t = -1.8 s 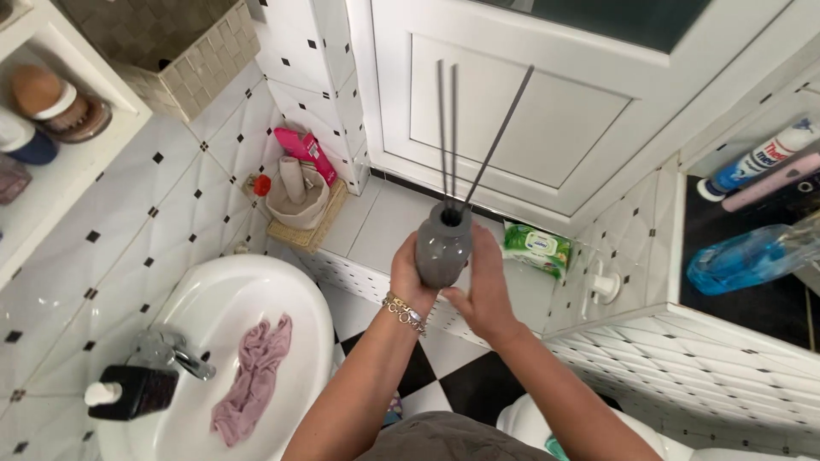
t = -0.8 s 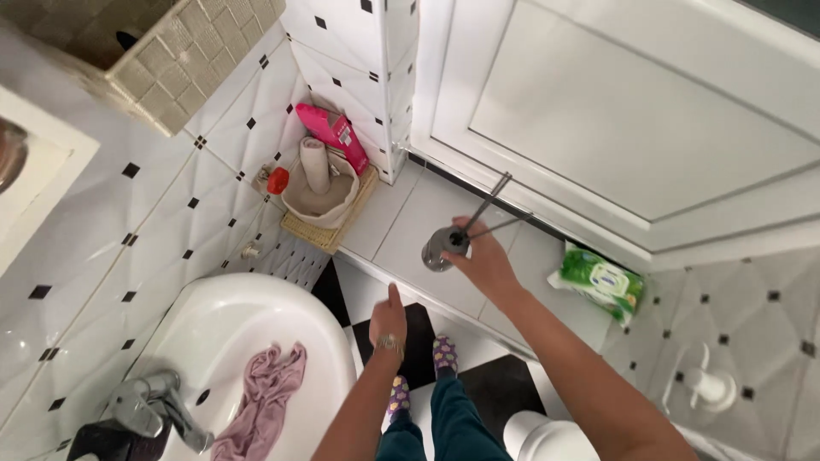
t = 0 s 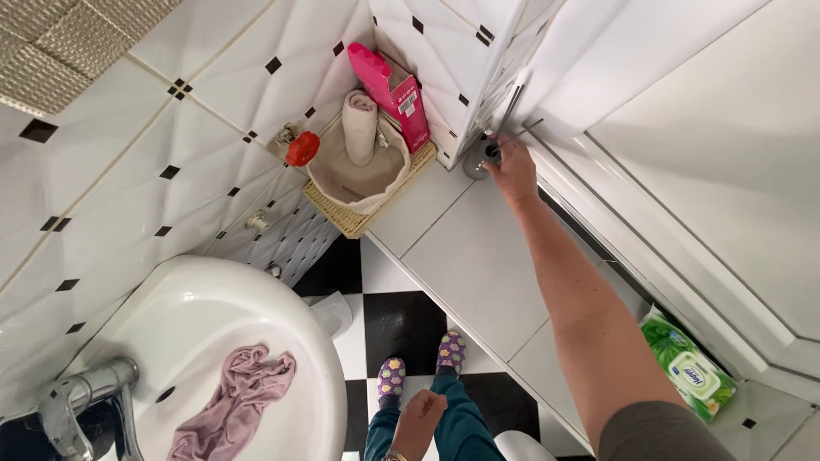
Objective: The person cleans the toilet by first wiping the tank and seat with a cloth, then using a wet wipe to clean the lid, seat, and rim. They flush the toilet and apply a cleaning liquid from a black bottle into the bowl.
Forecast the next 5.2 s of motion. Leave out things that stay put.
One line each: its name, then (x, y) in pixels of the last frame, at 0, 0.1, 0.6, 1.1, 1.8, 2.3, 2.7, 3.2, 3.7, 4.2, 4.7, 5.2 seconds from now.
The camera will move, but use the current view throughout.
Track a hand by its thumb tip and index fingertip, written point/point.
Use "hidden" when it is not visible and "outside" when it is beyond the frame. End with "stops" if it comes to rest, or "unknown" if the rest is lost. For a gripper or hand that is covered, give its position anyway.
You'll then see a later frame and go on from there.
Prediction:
pink panty liner box: (395, 95) (395, 95) (395, 95) (395, 95) (395, 95) (395, 95) (411, 94) (428, 312) outside outside outside outside
cream fabric basket: (359, 166) (359, 166) (359, 166) (359, 166) (373, 162) (372, 155) (349, 174) stops
left hand: (444, 395)/(440, 411) (446, 397)/(444, 412) (445, 401)/(443, 413) (444, 408)/(438, 414) (439, 406)/(435, 414) (433, 409)/(429, 417) (426, 414)/(421, 423) (383, 396)/(342, 324) outside outside outside outside
right hand: (484, 165)/(492, 137) (487, 165)/(494, 135) (498, 127)/(510, 138) (507, 121)/(513, 129) (369, 203)/(372, 185) (397, 169)/(370, 176) (398, 119)/(419, 84) (455, 310)/(457, 317) outside outside outside outside

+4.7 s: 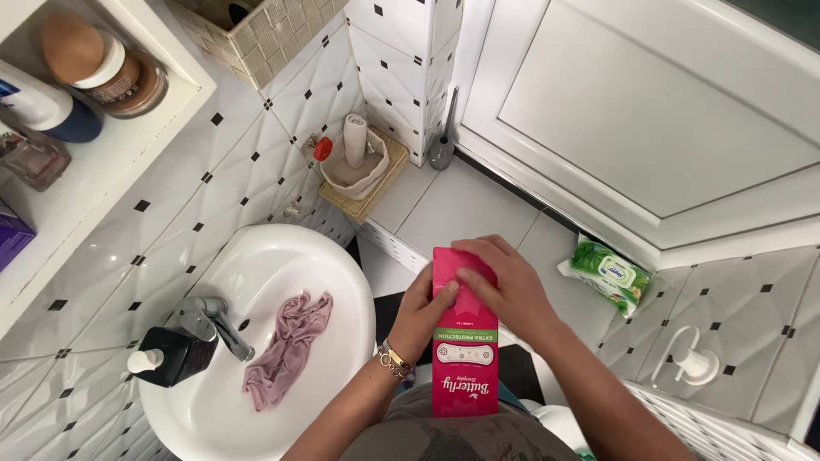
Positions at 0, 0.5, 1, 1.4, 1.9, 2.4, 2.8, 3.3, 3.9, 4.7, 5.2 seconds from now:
pink panty liner box: (465, 333) (472, 334) (475, 333) (474, 333) (474, 338) (477, 342) (467, 332) (455, 189) (406, 130) (396, 130) (404, 123)
left hand: (458, 289)/(461, 270) (465, 291)/(443, 255) (469, 291)/(448, 246) (473, 298)/(454, 254) (477, 300)/(454, 263) (480, 302)/(459, 277) (463, 271)/(457, 259) (385, 249)/(377, 241) (406, 285)/(401, 284) (419, 300)/(410, 300) (417, 301)/(406, 295)
right hand: (458, 270)/(455, 242) (473, 264)/(465, 256) (489, 262)/(466, 256) (492, 264)/(468, 249) (487, 273)/(462, 264) (490, 278)/(469, 271) (484, 273)/(466, 259) (486, 192)/(481, 197) (424, 145)/(424, 149) (409, 156)/(412, 149) (414, 127)/(418, 136)

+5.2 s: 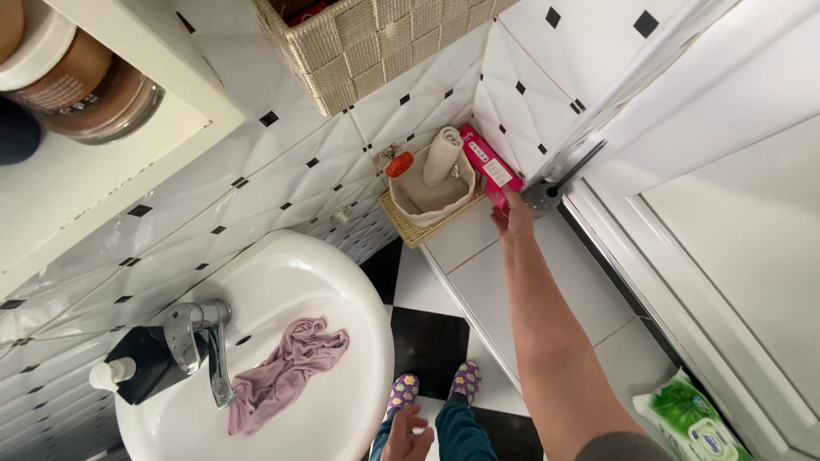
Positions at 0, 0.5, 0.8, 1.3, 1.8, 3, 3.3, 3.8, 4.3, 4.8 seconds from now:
pink panty liner box: (491, 165) (491, 320) (476, 288) (500, 201) (486, 137) stops
left hand: (431, 429)/(420, 408) (508, 332)/(466, 280) (471, 272)/(473, 255) (460, 312)/(457, 298) (446, 394)/(442, 372) outside outside outside outside outside
right hand: (503, 186)/(504, 195) (515, 272)/(503, 258) (551, 282)/(505, 294) (516, 240)/(537, 225) (498, 199)/(504, 200) outside outside outside outside outside

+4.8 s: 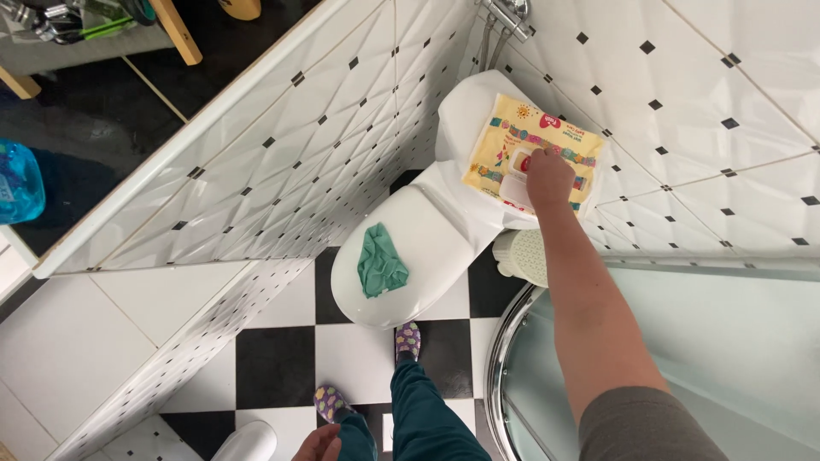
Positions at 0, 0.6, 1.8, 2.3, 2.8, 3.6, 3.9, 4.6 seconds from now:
yellow wet wipes pack: (533, 156) (521, 162) (362, 303) (374, 302) (350, 303) (375, 311) (367, 320) (324, 365)
white wet wipe: hidden hidden hidden hidden hidden (376, 328) (372, 325) (404, 387)
left hand: (338, 438)/(339, 428) (371, 389)/(374, 383) (354, 316)/(351, 304) (355, 313)/(353, 302) (345, 313)/(340, 305) (356, 310)/(353, 299) (364, 324)/(347, 300) (307, 371)/(300, 360)
right hand: (540, 171)/(538, 169) (541, 167)/(541, 174) (374, 317)/(380, 318) (378, 320)/(381, 324) (363, 323)/(362, 313) (388, 339)/(395, 322) (375, 321)/(384, 321) (461, 379)/(463, 399)

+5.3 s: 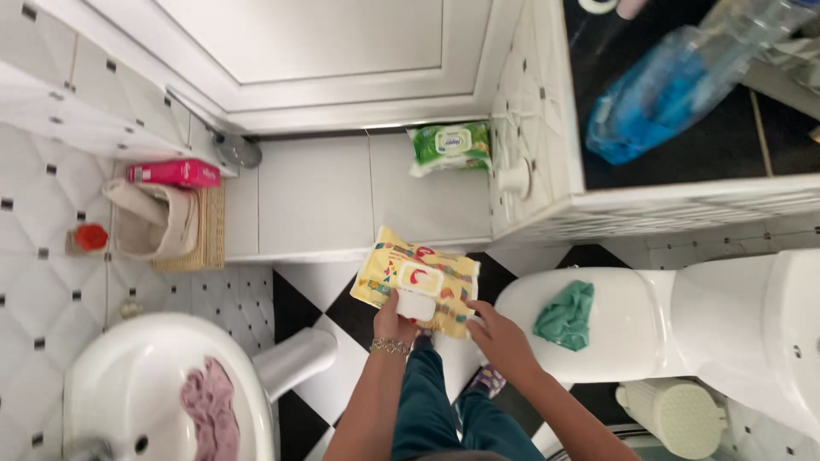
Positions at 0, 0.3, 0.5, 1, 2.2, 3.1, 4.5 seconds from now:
yellow wet wipes pack: (416, 282) (405, 215) (418, 212) stops
white wet wipe: (484, 336) (490, 309) (497, 299) (619, 285) outside outside outside
green cloth: (565, 315) (565, 315) (565, 315) (565, 315) (565, 315) (565, 315) (602, 285)
left hand: (392, 287)/(402, 285) (376, 251)/(390, 268) (446, 265)/(450, 261) (596, 270)/(598, 274) (669, 392)/(673, 359) (704, 374)/(696, 354) (610, 315)/(612, 299)
right hand: (469, 324)/(466, 304) (497, 298)/(489, 289) (510, 275)/(501, 268) (662, 276)/(662, 270) (797, 195)/outside outside outside

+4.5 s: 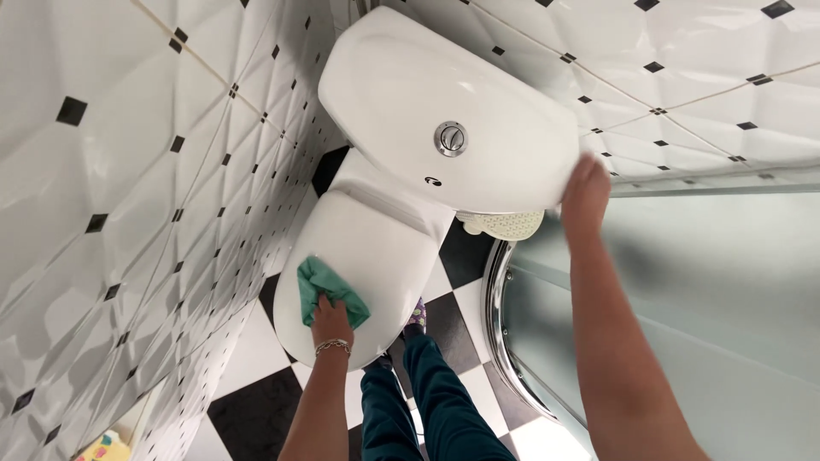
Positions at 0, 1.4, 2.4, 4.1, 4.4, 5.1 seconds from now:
white wet wipe: (577, 173) (305, 143) (526, 389) (103, 348) outside (141, 232)
green cloth: (328, 291) (334, 429) outside outside outside hidden
left hand: (350, 326)/(338, 308) (318, 426)/(309, 410) outside outside outside unknown
right hand: (589, 154)/(577, 169) (335, 208)/(312, 171) (542, 394)/(522, 371) (81, 350)/(121, 281) outside (183, 213)/(174, 170)

